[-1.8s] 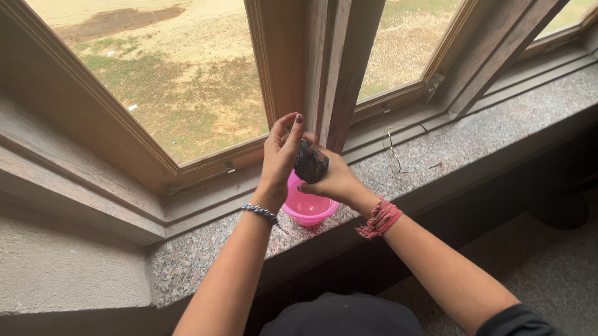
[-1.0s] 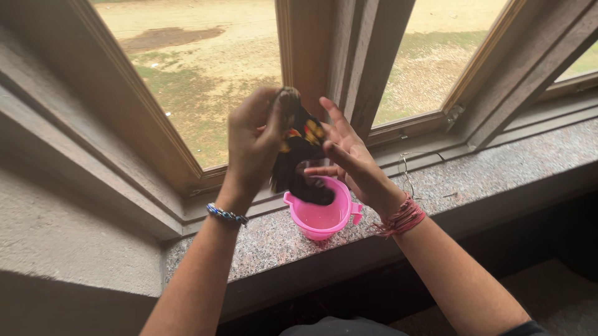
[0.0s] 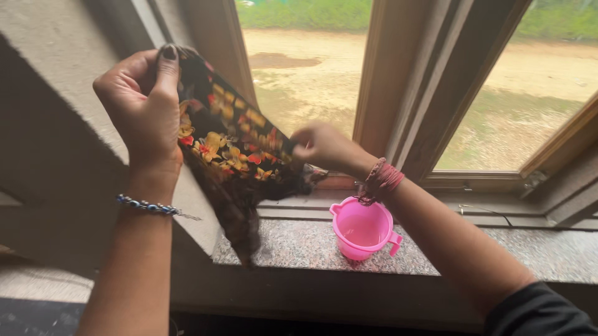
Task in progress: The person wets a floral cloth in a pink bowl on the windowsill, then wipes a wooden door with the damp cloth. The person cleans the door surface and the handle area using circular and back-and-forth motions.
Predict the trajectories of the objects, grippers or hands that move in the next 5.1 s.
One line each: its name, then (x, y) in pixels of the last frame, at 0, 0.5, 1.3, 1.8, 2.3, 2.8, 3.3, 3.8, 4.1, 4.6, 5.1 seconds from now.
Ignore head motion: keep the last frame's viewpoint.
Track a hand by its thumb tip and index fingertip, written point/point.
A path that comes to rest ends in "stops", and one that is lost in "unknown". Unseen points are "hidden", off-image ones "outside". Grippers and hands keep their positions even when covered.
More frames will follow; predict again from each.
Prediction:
black floral cloth: (234, 154) (148, 193) outside outside outside outside outside outside outside outside outside
left hand: (176, 51)/(188, 57) outside unknown
right hand: (295, 145)/(291, 143) (211, 125)/(220, 122) (73, 193)/(70, 180) (13, 262)/(36, 238) (9, 273)/(18, 265) outside outside outside outside outside unknown

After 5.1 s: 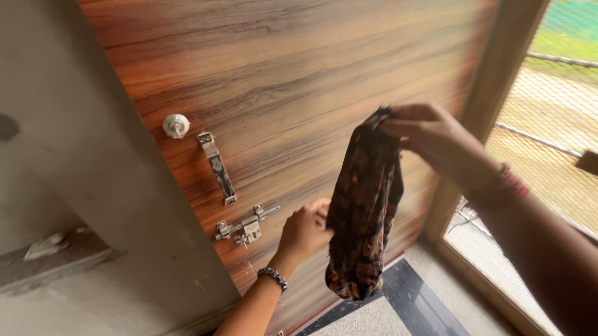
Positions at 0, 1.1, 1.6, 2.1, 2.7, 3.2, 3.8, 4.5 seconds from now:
black floral cloth: (364, 205) (353, 195) (344, 207) (356, 216) (349, 206) (363, 204) (373, 214) (384, 126)
left hand: (335, 232)/(333, 209) (255, 144)/(261, 146) (267, 155)/(282, 155) (299, 189)/(301, 187) (308, 153)/(313, 153) (379, 127)/(384, 141) (325, 128)/(310, 147) (264, 82)/(246, 93)
right hand: (383, 126)/(372, 128) (462, 105)/(443, 102) (441, 106)/(427, 114) (438, 181)/(422, 188) (434, 202)/(426, 207) (412, 187)/(386, 187) (433, 157)/(395, 171) (382, 89)/(378, 62)

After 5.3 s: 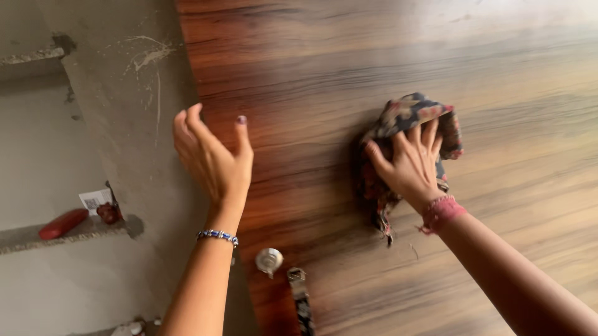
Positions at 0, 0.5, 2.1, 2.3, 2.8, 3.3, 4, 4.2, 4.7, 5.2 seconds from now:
black floral cloth: (406, 149) (323, 161) hidden (343, 86) (334, 168) (352, 157) (395, 135) (368, 109) (298, 197) (275, 33)
left hand: (242, 120)/(202, 105) (246, 114)/(240, 120) (220, 112)/(218, 128) (214, 114)/(213, 130) (204, 109)/(203, 125) (224, 105)/(221, 119) (210, 104)/(211, 122) (210, 104)/(208, 121) (185, 108)/(192, 122) (173, 96)/(182, 116)
right hand: (368, 147)/(386, 124) (277, 198)/(279, 173) unknown

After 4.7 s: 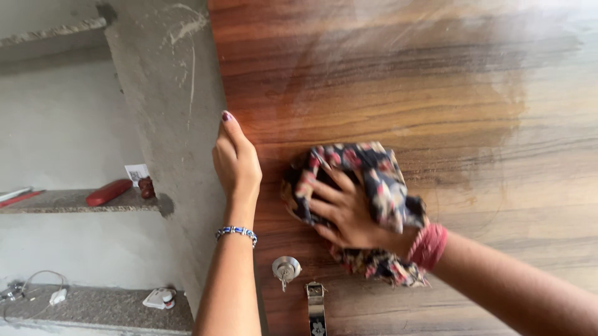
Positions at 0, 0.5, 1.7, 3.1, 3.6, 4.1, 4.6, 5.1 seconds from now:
black floral cloth: (355, 205) (311, 17) (378, 123) outside outside outside outside outside
left hand: (228, 114)/(245, 124) (211, 106)/(231, 121) (205, 48)/(223, 112) (220, 80)/(243, 132) outside outside outside outside
right hand: (315, 224)/(296, 193) outside (322, 140)/(313, 97) outside unknown

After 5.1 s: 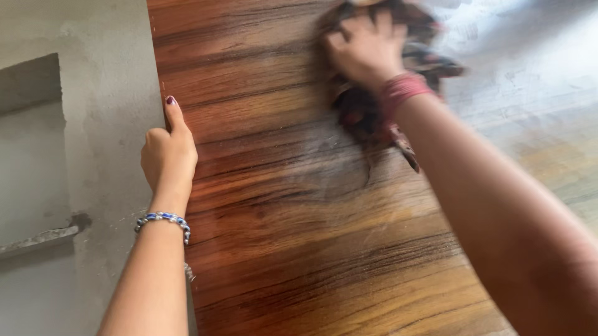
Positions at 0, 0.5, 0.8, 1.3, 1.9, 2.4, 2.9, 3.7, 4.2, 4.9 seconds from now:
black floral cloth: (383, 75) (241, 114) (325, 58) (256, 124) (472, 114) (300, 170) (269, 255) (218, 150) (249, 281) (391, 202)
left hand: (174, 102)/(185, 145) (165, 122)/(188, 161) (159, 121)/(188, 162) (177, 128)/(194, 161) (196, 112)/(212, 140) (223, 126)/(244, 151) (160, 197)/(172, 203) (159, 189)/(177, 191) (142, 198)/(164, 207) (205, 221)/(166, 199)
right hand: (331, 36)/(344, 23) (201, 101)/(199, 72) (321, 37)/(314, 16) (193, 117)/(196, 81) (429, 78)/(454, 58) (250, 182)/(244, 150) (233, 291)/(208, 265) (166, 134)/(160, 99) (217, 282)/(195, 256) (357, 175)/(367, 141)

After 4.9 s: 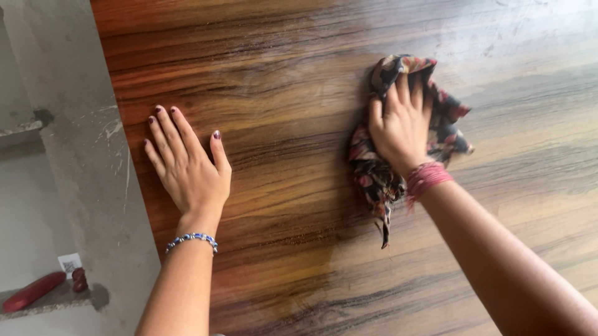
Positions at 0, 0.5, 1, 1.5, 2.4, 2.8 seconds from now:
black floral cloth: (404, 131) (286, 163) (434, 130) (323, 259) (480, 205) (343, 252)
left hand: (213, 135)/(170, 108) (219, 161)/(181, 133) (215, 164)/(178, 138) (218, 162)/(181, 138) (212, 170)/(176, 146) (213, 173)/(177, 149)
right hand: (374, 100)/(389, 63) (246, 168)/(231, 129) (408, 107)/(421, 76) (288, 277)/(273, 245) (443, 159)/(476, 144) (306, 259)/(299, 222)

